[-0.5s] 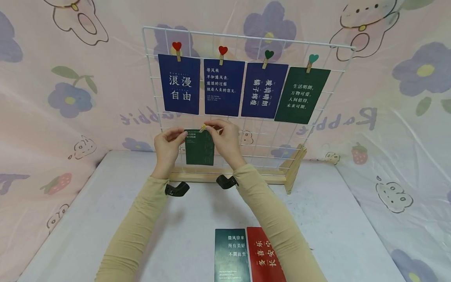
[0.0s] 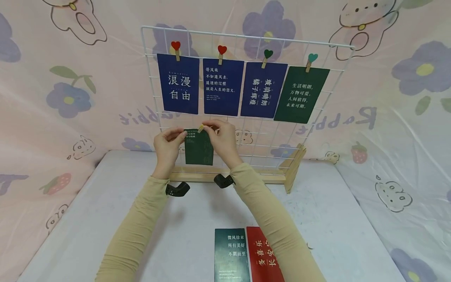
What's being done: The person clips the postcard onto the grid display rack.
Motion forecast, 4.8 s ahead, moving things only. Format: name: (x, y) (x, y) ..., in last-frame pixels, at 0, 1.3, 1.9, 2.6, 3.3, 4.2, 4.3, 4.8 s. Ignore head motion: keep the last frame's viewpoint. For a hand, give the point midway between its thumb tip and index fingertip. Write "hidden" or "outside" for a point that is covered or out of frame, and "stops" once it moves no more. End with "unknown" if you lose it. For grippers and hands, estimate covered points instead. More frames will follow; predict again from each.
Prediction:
left hand: (185, 130) (185, 129) (185, 129) (185, 130) (182, 132) (192, 148) (193, 152) (196, 167)
right hand: (204, 124) (201, 123) (201, 124) (202, 123) (208, 127) (229, 139) (232, 141) (243, 150)

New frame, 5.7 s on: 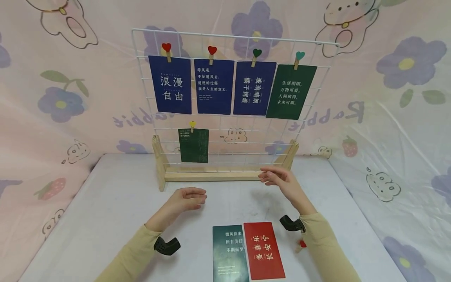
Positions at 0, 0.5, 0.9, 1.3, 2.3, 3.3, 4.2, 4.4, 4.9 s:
left hand: (205, 198) (209, 208) (211, 214) (211, 217) (214, 226) (217, 231) stops
right hand: (266, 172) (279, 187) (291, 199) (300, 208) (311, 226) (308, 236) stops

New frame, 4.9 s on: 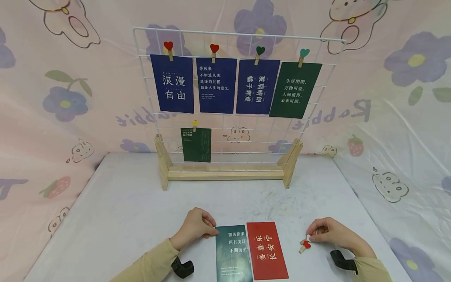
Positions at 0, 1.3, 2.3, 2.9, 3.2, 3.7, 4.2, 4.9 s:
teal postcard with white text: (233, 255) (233, 256) (227, 241) (226, 239) (226, 237) (225, 234) (225, 227) (222, 215)
white heart clothespin: (305, 240) (305, 239) (302, 227) (297, 216) (294, 212) (288, 205) (280, 202) (270, 198)
left hand: (218, 232) (219, 235) (213, 222) (214, 218) (214, 217) (213, 213) (212, 207) (208, 197)
right hand: (312, 239) (312, 238) (310, 228) (304, 215) (300, 212) (293, 204) (284, 199) (274, 197)

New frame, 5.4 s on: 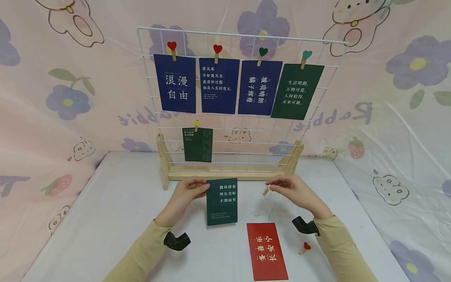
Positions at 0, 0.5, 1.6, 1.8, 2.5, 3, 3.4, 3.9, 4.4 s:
teal postcard with white text: (222, 202) (225, 191) (230, 175) (231, 173) (232, 164) (234, 155) (234, 151) (234, 147) (234, 146)
white heart clothespin: (267, 190) (261, 182) (248, 168) (247, 167) (244, 155) (245, 144) (245, 137) (247, 131) (246, 129)
left hand: (209, 186) (212, 176) (218, 163) (219, 160) (221, 152) (225, 142) (224, 138) (224, 135) (225, 133)
right hand: (271, 187) (264, 178) (253, 165) (252, 163) (250, 151) (250, 140) (252, 132) (252, 126) (251, 124)

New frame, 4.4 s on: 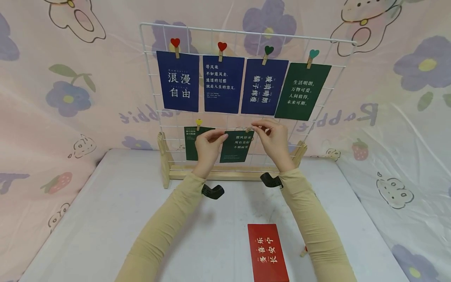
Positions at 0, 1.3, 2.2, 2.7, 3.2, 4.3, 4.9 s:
left hand: (228, 133) (228, 133) (228, 129) (228, 129) (228, 130) (225, 153) (235, 176)
right hand: (255, 124) (252, 124) (252, 123) (249, 122) (252, 121) (263, 159) (273, 175)

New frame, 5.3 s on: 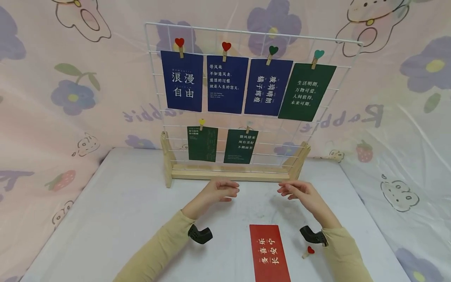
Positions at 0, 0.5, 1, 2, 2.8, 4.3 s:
left hand: (240, 190) (241, 203) (245, 210) (250, 223) (254, 230) (252, 224)
right hand: (285, 187) (296, 202) (304, 213) (309, 231) (310, 237) (314, 249)

